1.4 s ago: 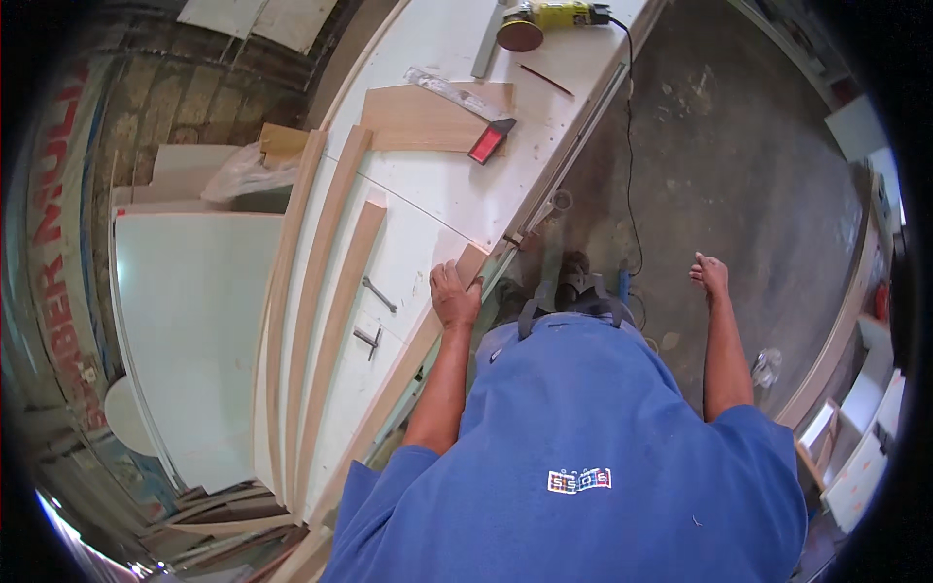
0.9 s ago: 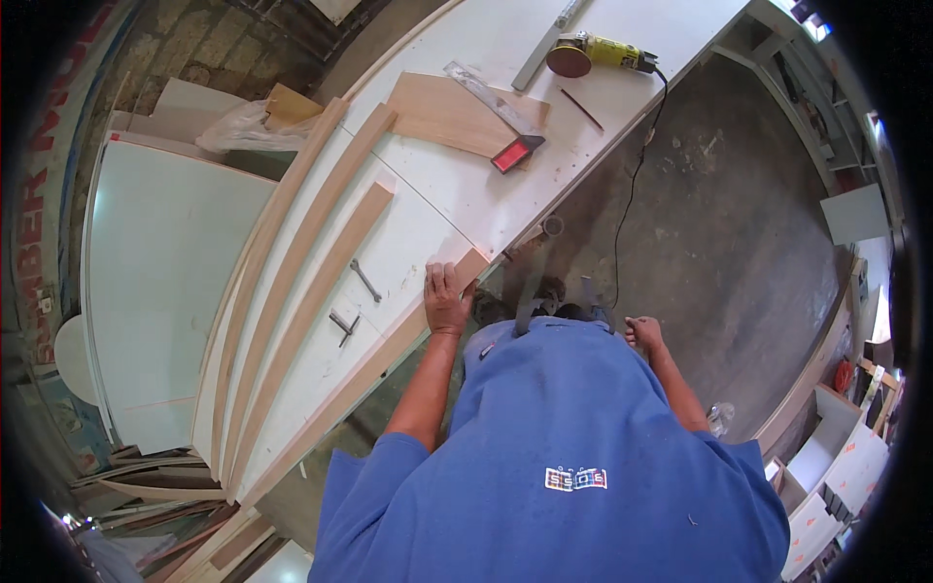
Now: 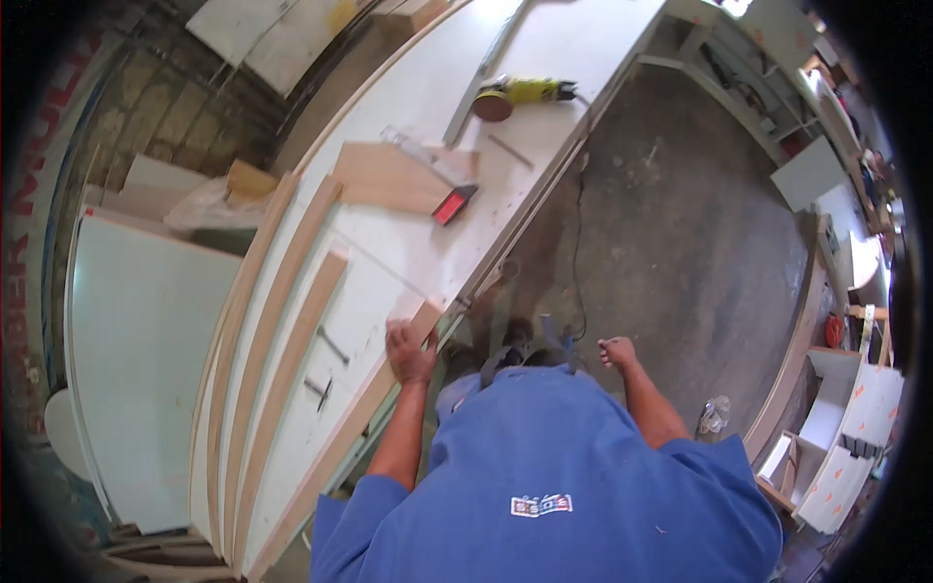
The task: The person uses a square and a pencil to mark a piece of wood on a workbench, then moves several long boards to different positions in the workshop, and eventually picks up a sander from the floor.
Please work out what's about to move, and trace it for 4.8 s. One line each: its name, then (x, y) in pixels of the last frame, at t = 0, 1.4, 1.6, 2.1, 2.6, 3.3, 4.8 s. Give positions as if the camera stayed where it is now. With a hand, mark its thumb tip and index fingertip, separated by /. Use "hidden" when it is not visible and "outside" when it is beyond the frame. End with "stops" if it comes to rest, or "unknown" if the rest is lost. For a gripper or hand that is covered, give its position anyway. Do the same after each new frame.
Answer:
yellow-green corded disc sander: (522, 93) (502, 99) (510, 108) (535, 84) (724, 83) (783, 252) (697, 321)
left hand: (434, 331)/(407, 320) (509, 74)/(517, 95) (509, 87)/(526, 102) (540, 83)/(535, 98) (717, 115)/(701, 105) (756, 258)/(752, 258) (752, 260)/(753, 271)
right hand: (598, 340)/(600, 348) (666, 352)/(662, 357) (674, 355)/(669, 360) (678, 298)/(677, 304) (747, 137)/(738, 142) (765, 252)/(770, 254) (691, 316)/(690, 313)

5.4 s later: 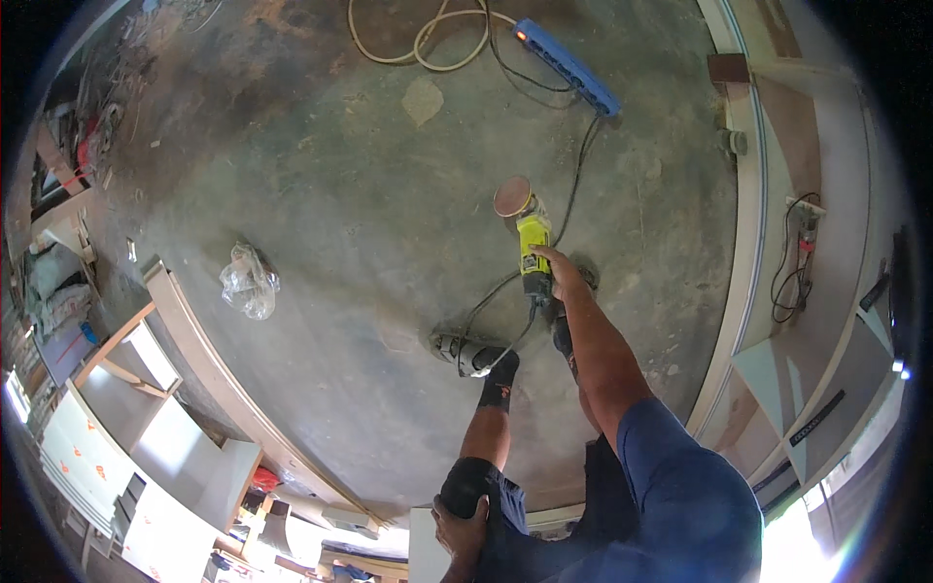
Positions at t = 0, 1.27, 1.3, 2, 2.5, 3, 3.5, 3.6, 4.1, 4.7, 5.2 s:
yellow-green corded disc sander: (532, 242) (509, 242) (509, 242) (509, 242) (509, 242) (509, 242) (509, 242) (509, 242) (509, 242) hidden hidden
left hand: (487, 500)/(433, 498) (476, 452)/(462, 427) (492, 449)/(475, 426) unknown
right hand: (531, 248)/(527, 250) (675, 360)/(669, 358) (681, 373)/(675, 367) (555, 509)/(560, 499) (617, 495)/(622, 488) (643, 503)/(643, 500) (660, 469)/(659, 461) (676, 454)/(676, 447) (883, 362)/(879, 354) unknown

